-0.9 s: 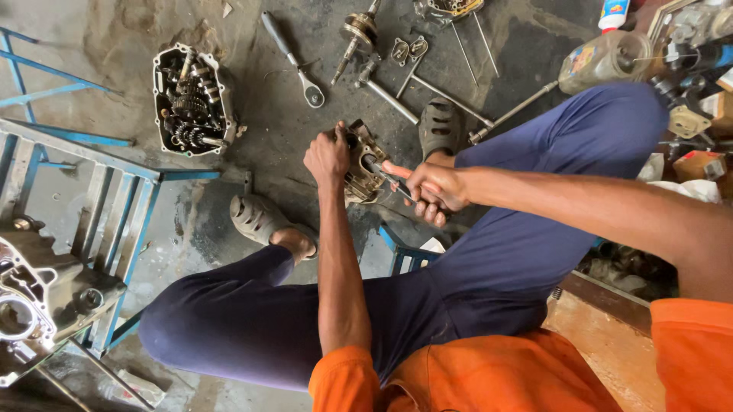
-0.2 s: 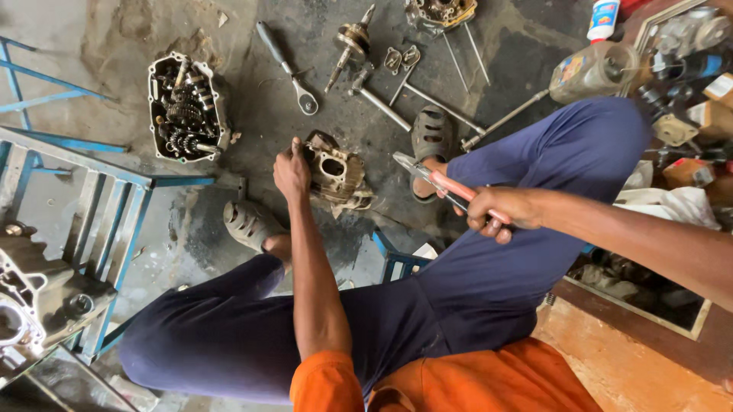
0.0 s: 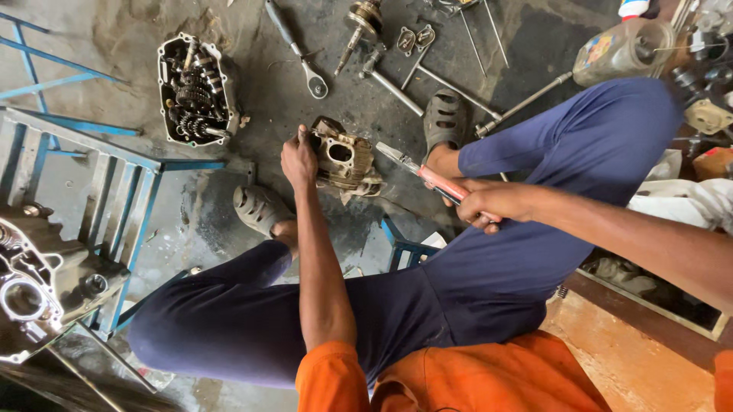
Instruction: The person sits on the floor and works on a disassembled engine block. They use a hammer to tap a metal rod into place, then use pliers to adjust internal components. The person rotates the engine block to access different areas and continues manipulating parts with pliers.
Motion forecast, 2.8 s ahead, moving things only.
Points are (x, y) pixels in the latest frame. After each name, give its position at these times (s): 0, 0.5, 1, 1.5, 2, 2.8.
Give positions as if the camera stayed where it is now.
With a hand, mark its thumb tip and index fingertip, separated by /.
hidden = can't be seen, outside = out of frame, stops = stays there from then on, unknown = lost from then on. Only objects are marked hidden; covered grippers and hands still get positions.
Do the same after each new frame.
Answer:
pliers with red and black handles: (427, 176) (398, 156) (333, 75) (355, 94) (374, 83) (367, 199)
left hand: (303, 123)/(307, 134) (310, 121)/(309, 129) (347, 141)/(315, 119) (348, 142)/(335, 124) (353, 142)/(326, 114) (323, 121)/(319, 116)
right hand: (467, 218)/(451, 206) (426, 179)/(419, 175) (341, 113)/(335, 103) (346, 120)/(343, 88) (380, 142)/(367, 112) (385, 213)/(358, 205)

